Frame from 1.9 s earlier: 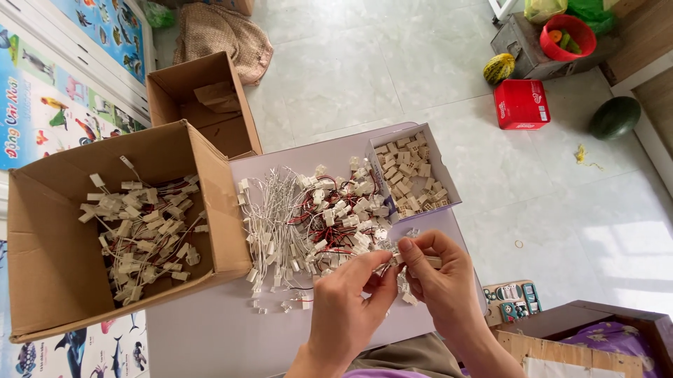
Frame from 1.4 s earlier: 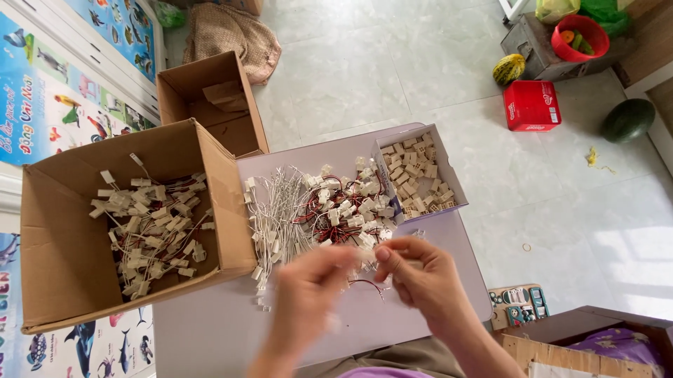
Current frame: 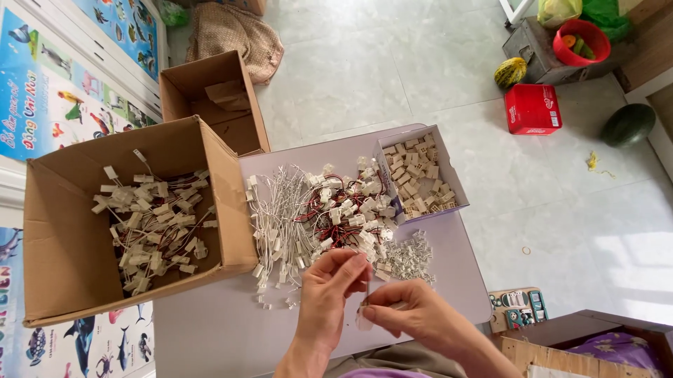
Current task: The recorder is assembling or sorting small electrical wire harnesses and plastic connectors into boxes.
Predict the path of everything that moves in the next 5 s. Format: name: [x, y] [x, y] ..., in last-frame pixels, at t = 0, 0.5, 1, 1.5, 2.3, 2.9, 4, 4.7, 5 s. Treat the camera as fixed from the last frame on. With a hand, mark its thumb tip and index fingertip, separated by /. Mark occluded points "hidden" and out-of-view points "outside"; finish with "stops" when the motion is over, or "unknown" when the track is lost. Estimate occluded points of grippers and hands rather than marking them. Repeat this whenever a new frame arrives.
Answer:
small cream plastic connector housing: hidden [389, 270] [425, 269] [418, 270] [403, 270] [372, 278] [376, 276] stops
red and black wire with white plug: [366, 296] [386, 295] [383, 307] [381, 279] [369, 274] [357, 297] [378, 291] [357, 305] [361, 304]
left hand: [357, 259]/[360, 259] [385, 278]/[382, 282] [383, 281]/[383, 283] [377, 282]/[382, 285] [369, 277]/[372, 280] [362, 285]/[360, 291] [373, 303]/[365, 310] [364, 296]/[356, 303] [366, 294]/[359, 301]
right hand: [368, 311]/[364, 317] [397, 260]/[385, 263] [396, 256]/[399, 271] [390, 262]/[380, 270] [386, 266]/[373, 262] [376, 280]/[365, 276] [387, 260]/[369, 257] [388, 264]/[370, 263] [391, 261]/[372, 262]

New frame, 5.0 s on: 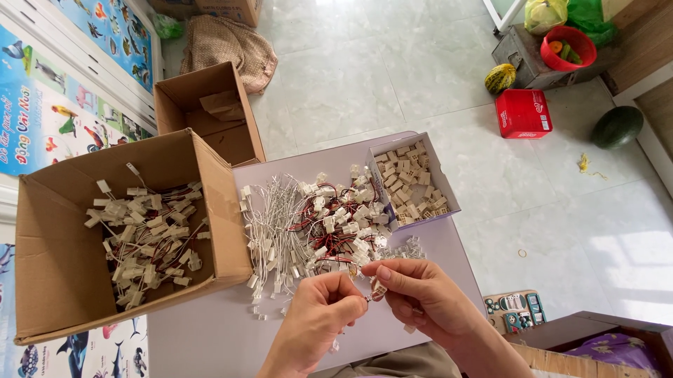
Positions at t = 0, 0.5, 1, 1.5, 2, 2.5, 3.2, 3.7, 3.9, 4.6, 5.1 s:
small cream plastic connector housing: [376, 286] [362, 281] [362, 278] [461, 255] [437, 266] [402, 268] [394, 271] [379, 265] [357, 287] [361, 291] [364, 296]
red and black wire with white plug: [357, 313] [387, 294] [413, 278] [435, 265] [415, 278] [380, 290] [366, 289] [356, 288] [341, 308] [336, 347] [368, 332]
white wire with white plug: hidden hidden hidden hidden hidden hidden hidden [272, 273] [276, 282] [310, 306] [321, 328]
tiny metal terminal clip: hidden hidden hidden hidden hidden [399, 246] [391, 268] hidden hidden hidden hidden
left hand: [363, 303]/[356, 311] [363, 296]/[355, 305] [363, 291]/[358, 300] [396, 249]/[396, 251] [400, 243]/[399, 243] [394, 258]/[392, 246] [393, 281]/[388, 266] [272, 279]/[271, 282] [278, 290]/[269, 293] [310, 293]/[318, 292] [328, 295]/[340, 299]
right hand: [387, 268]/[368, 270] [372, 278]/[362, 275] [375, 276]/[362, 272] [469, 240]/[458, 249] [439, 249]/[431, 258] [410, 247]/[397, 260] [404, 257]/[403, 263] [388, 259]/[377, 268] [357, 260]/[354, 280] [316, 312]/[318, 324] [351, 267]/[332, 271]

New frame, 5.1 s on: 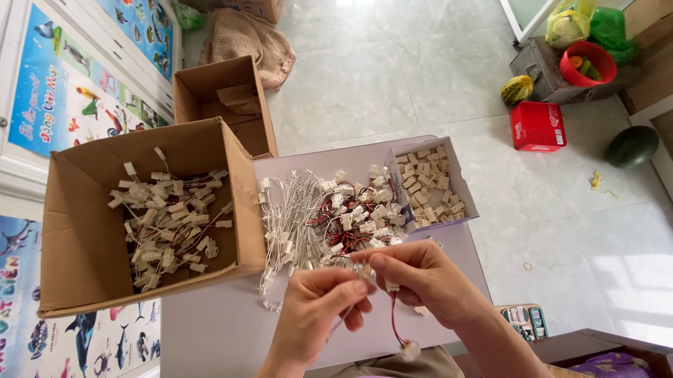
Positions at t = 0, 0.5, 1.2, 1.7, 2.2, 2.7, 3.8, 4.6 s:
small cream plastic connector housing: [391, 285] [392, 290] [392, 287] [388, 291] [386, 294] [386, 294] [373, 280] [375, 279]
white wire with white plug: [347, 313] [348, 301] [338, 301] [336, 309] [337, 301] [352, 290] [367, 291] hidden
left hand: [356, 281]/[367, 286] [356, 290]/[367, 299] [344, 272]/[359, 284] [342, 276]/[355, 296] [343, 276]/[354, 287] [348, 281]/[360, 295] [360, 295]/[363, 304] [370, 284]/[372, 299]
right hand: [380, 255]/[359, 258] [374, 263]/[369, 274] [371, 261]/[366, 271] [367, 269]/[362, 275] [365, 271]/[364, 277] [368, 272]/[365, 280] [377, 263]/[372, 268] [377, 264]/[371, 264]

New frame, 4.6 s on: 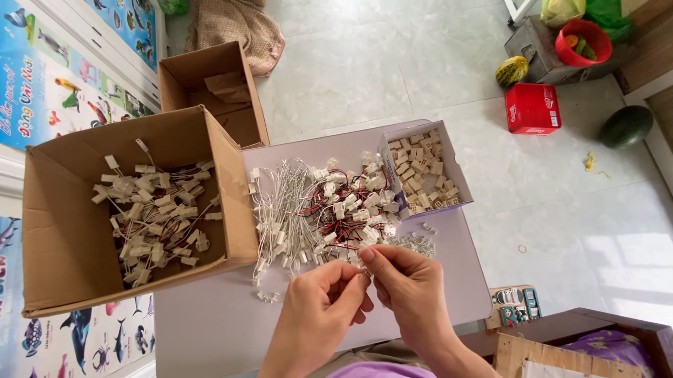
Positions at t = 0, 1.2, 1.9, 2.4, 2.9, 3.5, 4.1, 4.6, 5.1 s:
small cream plastic connector housing: [367, 269] [446, 268] [455, 263] [447, 266] [413, 278] [401, 286] [396, 285] [383, 267] [387, 265]
red and black wire with white plug: hidden [419, 286] [428, 283] [419, 284] [403, 293] [384, 297] [379, 294] hidden hidden
white wire with white plug: hidden [432, 313] [451, 308] [440, 306] [406, 306] [388, 318] [376, 319] [365, 311] hidden
tiny metal terminal clip: hidden hidden hidden hidden [359, 269] [389, 265] [381, 268] [380, 266] hidden
left hand: [362, 275]/[364, 290] [368, 272]/[372, 270] [364, 272]/[370, 264] [361, 272]/[367, 265] [369, 272]/[368, 271] [383, 270]/[381, 260] [384, 280]/[381, 261] stops
right hand: [369, 254]/[363, 254] [453, 242]/[442, 264] [463, 232]/[453, 260] [457, 236]/[448, 260] [411, 252]/[404, 270] [399, 265]/[388, 266] [393, 264]/[386, 272] [390, 253]/[393, 261] [401, 250]/[402, 261]

